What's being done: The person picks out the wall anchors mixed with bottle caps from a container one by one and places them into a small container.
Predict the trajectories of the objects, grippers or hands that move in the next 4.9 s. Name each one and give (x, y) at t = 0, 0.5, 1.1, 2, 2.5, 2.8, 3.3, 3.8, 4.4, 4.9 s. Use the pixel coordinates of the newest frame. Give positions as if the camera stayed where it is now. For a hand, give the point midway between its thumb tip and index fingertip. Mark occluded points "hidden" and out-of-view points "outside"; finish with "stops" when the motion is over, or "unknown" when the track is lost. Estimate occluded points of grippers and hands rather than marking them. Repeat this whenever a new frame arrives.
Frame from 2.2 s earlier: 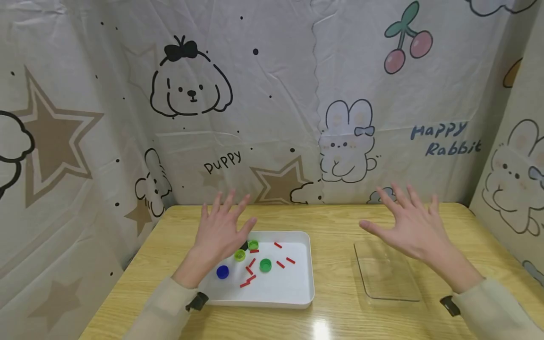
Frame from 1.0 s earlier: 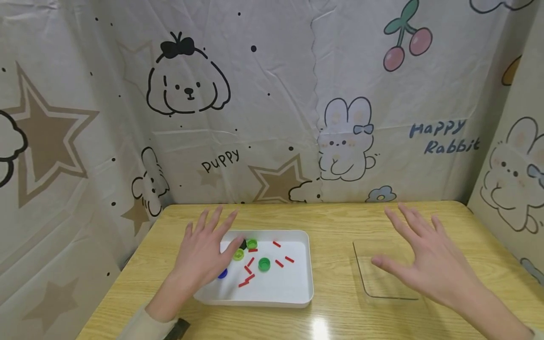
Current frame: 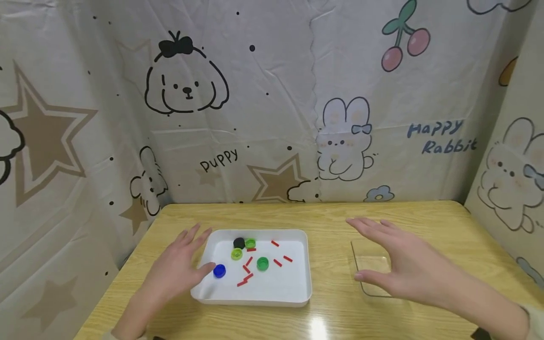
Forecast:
left hand: (215, 244) (208, 256) stops
right hand: (346, 244) (311, 241) (291, 245) (284, 250) (287, 254) stops

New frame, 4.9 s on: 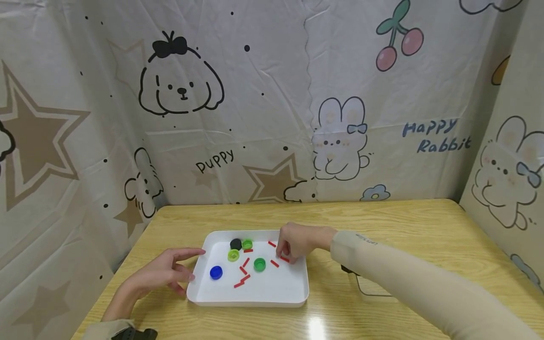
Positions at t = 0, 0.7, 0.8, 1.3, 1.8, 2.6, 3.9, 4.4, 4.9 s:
red wall anchor: (285, 259) (285, 259) (285, 259) (284, 253) (290, 247) (311, 240) (364, 244) (376, 251) (378, 255)
right hand: (284, 257) (284, 258) (284, 257) (284, 252) (290, 247) (310, 241) (361, 245) (371, 250) (374, 254)

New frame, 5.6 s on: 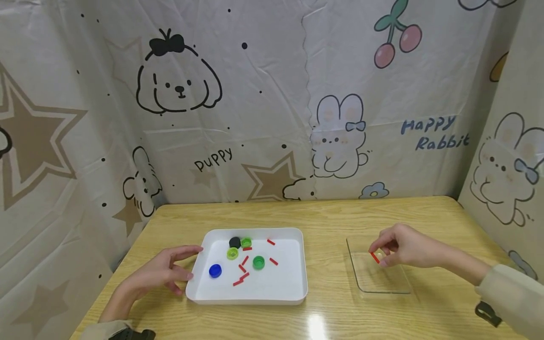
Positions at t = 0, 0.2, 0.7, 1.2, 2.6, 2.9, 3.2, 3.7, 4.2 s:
red wall anchor: (375, 257) (374, 258) (358, 257) (358, 257) (358, 257) hidden hidden hidden hidden
right hand: (371, 257) (370, 258) (368, 253) (352, 248) (283, 248) (280, 249) (277, 255) (275, 257) (273, 258)

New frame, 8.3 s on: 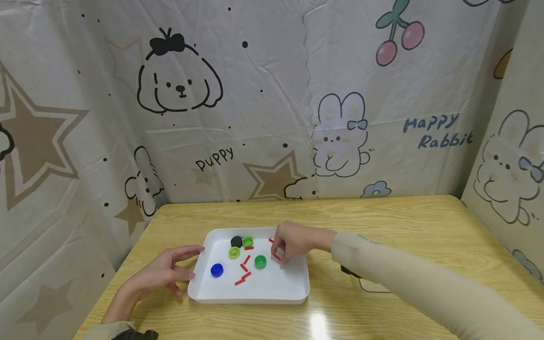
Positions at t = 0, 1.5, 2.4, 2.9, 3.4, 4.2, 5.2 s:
red wall anchor: (277, 257) (305, 246) (340, 248) (358, 251) (369, 257) (371, 261) (370, 262)
right hand: (276, 257) (304, 247) (335, 249) (353, 252) (364, 257) (366, 261) (364, 262)

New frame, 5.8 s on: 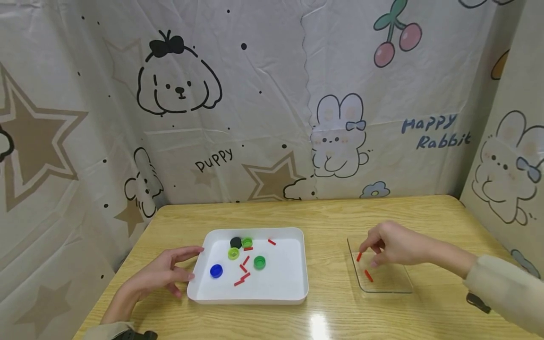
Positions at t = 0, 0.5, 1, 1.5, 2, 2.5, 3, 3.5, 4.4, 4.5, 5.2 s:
right hand: (360, 257) (338, 253) (313, 252) (290, 255) (274, 256) (261, 260) (254, 267) (248, 270) (244, 275) stops

